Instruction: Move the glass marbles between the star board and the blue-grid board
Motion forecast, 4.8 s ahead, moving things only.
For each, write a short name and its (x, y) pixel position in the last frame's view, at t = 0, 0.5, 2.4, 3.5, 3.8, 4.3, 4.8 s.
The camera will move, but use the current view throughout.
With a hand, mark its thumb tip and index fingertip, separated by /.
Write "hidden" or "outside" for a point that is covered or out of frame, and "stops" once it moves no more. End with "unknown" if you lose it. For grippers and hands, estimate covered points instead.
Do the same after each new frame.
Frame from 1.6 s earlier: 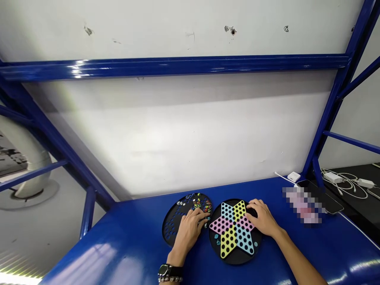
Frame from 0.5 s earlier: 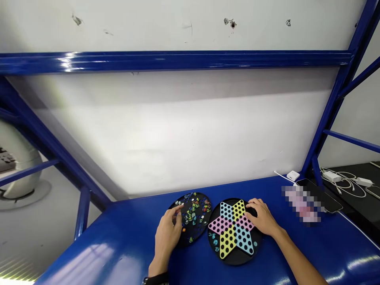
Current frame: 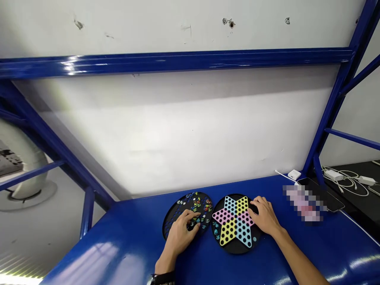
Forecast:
left hand: (197, 222)/(200, 215) (205, 223)/(205, 223) unknown

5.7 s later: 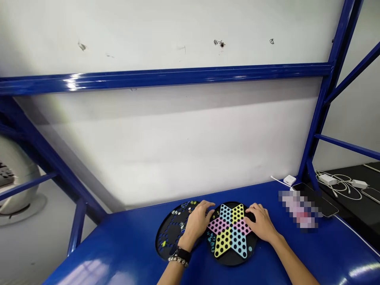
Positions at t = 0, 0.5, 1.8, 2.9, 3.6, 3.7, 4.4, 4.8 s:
left hand: (211, 209)/(214, 206) (201, 218)/(205, 213) (199, 203)/(200, 202) (177, 226)/(181, 227) (221, 225)/(226, 218) (217, 218)/(221, 212) (161, 246)/(167, 238) (191, 226)/(193, 221)
right hand: (247, 216)/(245, 215) (246, 216)/(245, 215) (233, 235)/(239, 242) (259, 235)/(258, 236) (225, 223)/(224, 225) (229, 216)/(228, 217) (234, 213)/(233, 215) (236, 213)/(235, 214)

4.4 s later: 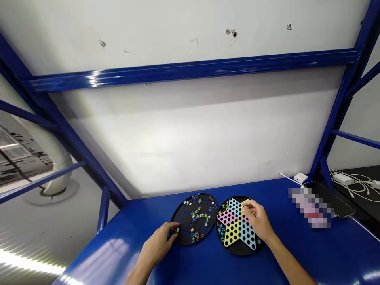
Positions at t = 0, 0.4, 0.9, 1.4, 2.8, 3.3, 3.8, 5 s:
left hand: (173, 231)/(179, 225) (200, 215)/(202, 211) (215, 209)/(220, 209) (232, 222)/(229, 206) (232, 219)/(228, 202) (225, 204)/(228, 201) (219, 209)/(222, 208) (192, 229)/(197, 225)
right hand: (242, 206)/(241, 208) (244, 206)/(243, 208) (245, 208)/(243, 209) (242, 211)/(241, 212) (243, 211)/(243, 213) (243, 211)/(243, 215) stops

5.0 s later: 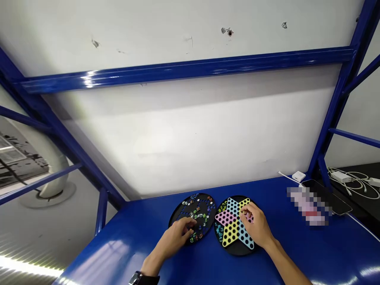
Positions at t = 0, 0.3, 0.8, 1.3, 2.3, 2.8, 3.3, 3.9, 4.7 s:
left hand: (191, 230)/(196, 225) (188, 235)/(197, 229) (198, 226)/(199, 228) (236, 247)/(237, 244) (193, 200)/(194, 194) (196, 195)/(196, 195) (202, 197)/(203, 195) (208, 197)/(209, 197) (214, 207)/(216, 207)

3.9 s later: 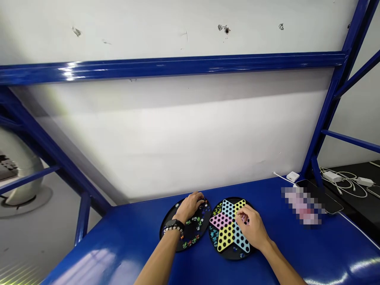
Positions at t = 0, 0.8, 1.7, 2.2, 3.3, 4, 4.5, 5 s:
left hand: (203, 199)/(204, 200) (209, 210)/(211, 210) (237, 261)/(236, 250) (199, 225)/(200, 215) (186, 211)/(189, 209) (221, 201)/(228, 200) (194, 233)/(201, 227) (177, 202)/(178, 202)

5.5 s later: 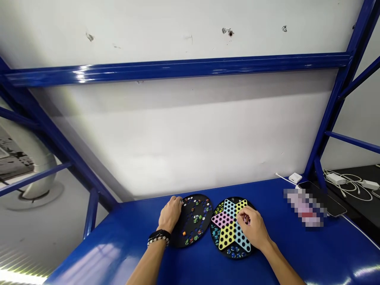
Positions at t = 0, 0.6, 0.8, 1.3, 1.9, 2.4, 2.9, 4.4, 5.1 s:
left hand: (181, 201)/(183, 200) (234, 199)/(237, 195) (218, 197)/(222, 192) (195, 220)/(199, 216) (233, 200)/(238, 198) (197, 204)/(199, 197) (198, 200)/(200, 198) (242, 203)/(243, 198) (183, 204)/(186, 197)
right hand: (239, 215)/(239, 222) (240, 214)/(240, 222) (239, 215)/(239, 222) (239, 215)/(239, 222) (240, 213)/(241, 221) (239, 214)/(240, 222) (239, 215)/(240, 223) (253, 201)/(251, 203) (252, 206)/(248, 201)

